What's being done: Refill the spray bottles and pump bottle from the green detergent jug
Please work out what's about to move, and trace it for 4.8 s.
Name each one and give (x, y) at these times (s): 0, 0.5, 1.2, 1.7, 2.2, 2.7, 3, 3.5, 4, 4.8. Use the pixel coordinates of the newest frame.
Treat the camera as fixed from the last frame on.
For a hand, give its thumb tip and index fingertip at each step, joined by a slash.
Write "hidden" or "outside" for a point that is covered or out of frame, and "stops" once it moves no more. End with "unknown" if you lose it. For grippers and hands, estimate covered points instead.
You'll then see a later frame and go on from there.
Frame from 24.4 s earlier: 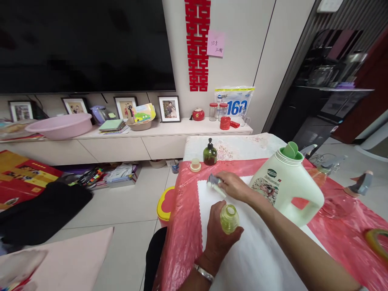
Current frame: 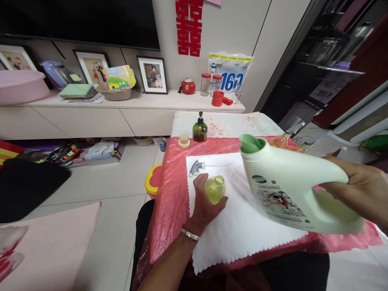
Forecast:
grey and pale green trigger spray head: (196, 168) (196, 168) (196, 168) (196, 168) (196, 168) (304, 130) (293, 150) (227, 178) (224, 184) (217, 181)
left hand: (223, 195)/(208, 176) (222, 192)/(207, 172) (228, 198)/(213, 176) (229, 203)/(214, 178) (228, 208)/(214, 178) (226, 204)/(212, 178) (226, 205)/(212, 178) (227, 206)/(213, 177) (228, 204)/(216, 178) (228, 202)/(221, 181)

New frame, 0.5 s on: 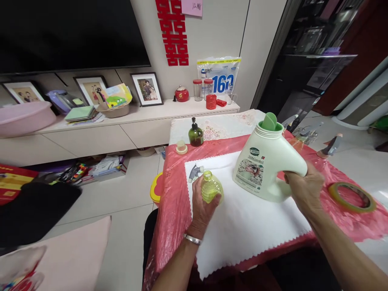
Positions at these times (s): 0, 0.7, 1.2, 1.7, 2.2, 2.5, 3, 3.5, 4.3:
yellow translucent spray bottle: (211, 188) (216, 191) (216, 193) (215, 194) (215, 194) (215, 194) (214, 194) stops
grey and pale green trigger spray head: (195, 172) (195, 172) (195, 172) (195, 173) (275, 127) (266, 147) (220, 180) (218, 186) (211, 184)
left hand: (220, 194)/(204, 176) (226, 199)/(211, 179) (228, 204)/(212, 180) (226, 209)/(212, 180) (224, 206)/(211, 180) (225, 206)/(210, 180) (225, 207)/(211, 180) (228, 205)/(214, 180) (226, 203)/(219, 183)
right hand: (285, 170)/(288, 170) (281, 178)/(292, 160) (222, 169)/(218, 168) (196, 174)/(197, 169) (251, 137)/(243, 132) (247, 156)/(241, 146) (219, 184)/(213, 178) (218, 187)/(212, 183) (215, 190)/(212, 184)

